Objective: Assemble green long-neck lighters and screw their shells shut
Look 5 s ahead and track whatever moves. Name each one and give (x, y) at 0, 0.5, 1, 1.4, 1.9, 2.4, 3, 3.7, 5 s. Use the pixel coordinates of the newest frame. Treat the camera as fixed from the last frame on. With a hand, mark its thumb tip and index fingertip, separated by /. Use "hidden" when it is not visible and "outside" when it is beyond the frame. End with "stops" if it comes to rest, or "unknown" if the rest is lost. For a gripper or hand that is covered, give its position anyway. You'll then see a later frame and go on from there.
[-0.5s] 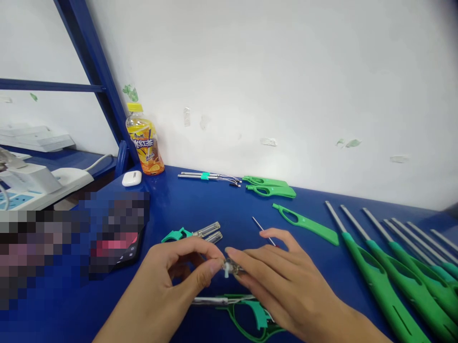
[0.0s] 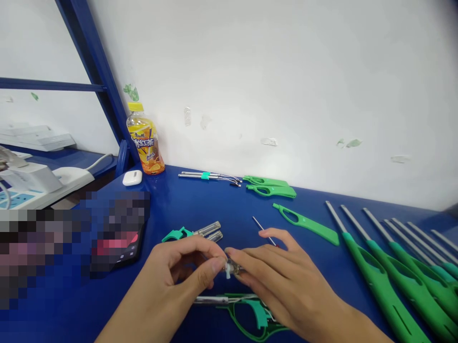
green long-neck lighter body: (240, 311) (240, 311) (240, 311) (240, 311) (240, 311) (240, 311) (231, 304) (233, 304) (226, 301)
clear lighter gas tank: (234, 268) (236, 267) (235, 273) (239, 275) (242, 282) (243, 273) (261, 247) (251, 252) (251, 251)
left hand: (224, 255)/(226, 270) (225, 259)/(218, 274) (225, 265)/(222, 286) (215, 267)/(224, 296) (216, 275)/(228, 308) (226, 271)/(235, 280) (220, 295)/(228, 295) (232, 276)/(240, 288) (227, 262)/(237, 249)
right hand: (245, 270)/(229, 257) (251, 264)/(228, 255) (252, 264)/(228, 259) (258, 264)/(229, 256) (257, 272)/(233, 257) (259, 258)/(241, 260) (277, 250)/(255, 247) (258, 256)/(246, 244) (261, 257)/(245, 247)

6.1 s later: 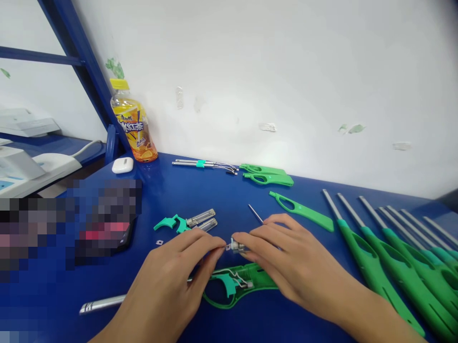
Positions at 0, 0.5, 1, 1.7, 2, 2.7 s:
right hand: (251, 252)/(234, 241) (256, 250)/(233, 241) (255, 250)/(235, 241) (262, 248)/(232, 244) (256, 249)/(232, 244) (256, 249)/(234, 244)

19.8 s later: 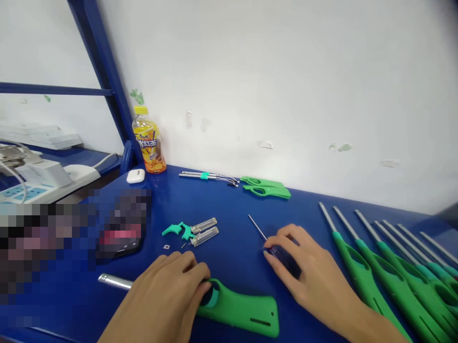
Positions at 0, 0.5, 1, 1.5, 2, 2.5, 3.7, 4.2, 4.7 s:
purple-handled screwdriver: (272, 248) (267, 245) (265, 240) (264, 237) (276, 261) (286, 246) (296, 249) (291, 257) (290, 261)
tiny dark screw: (183, 245) hidden hidden hidden hidden hidden (232, 273) (239, 280) (238, 282)
left hand: (197, 278)/(203, 294) (172, 243)/(175, 246) (177, 241)/(180, 251) (201, 252)/(203, 262) (218, 261)/(204, 297) (219, 261)/(204, 295) (234, 270)/(233, 276) (236, 278)/(247, 286) (235, 278)/(245, 287)
right hand: (271, 251)/(266, 251) (272, 253)/(258, 246) (283, 250)/(262, 248) (287, 259)/(255, 243) (277, 265)/(267, 262) (309, 236)/(291, 249) (310, 230)/(299, 249) (308, 240)/(294, 259) (302, 246)/(289, 267)

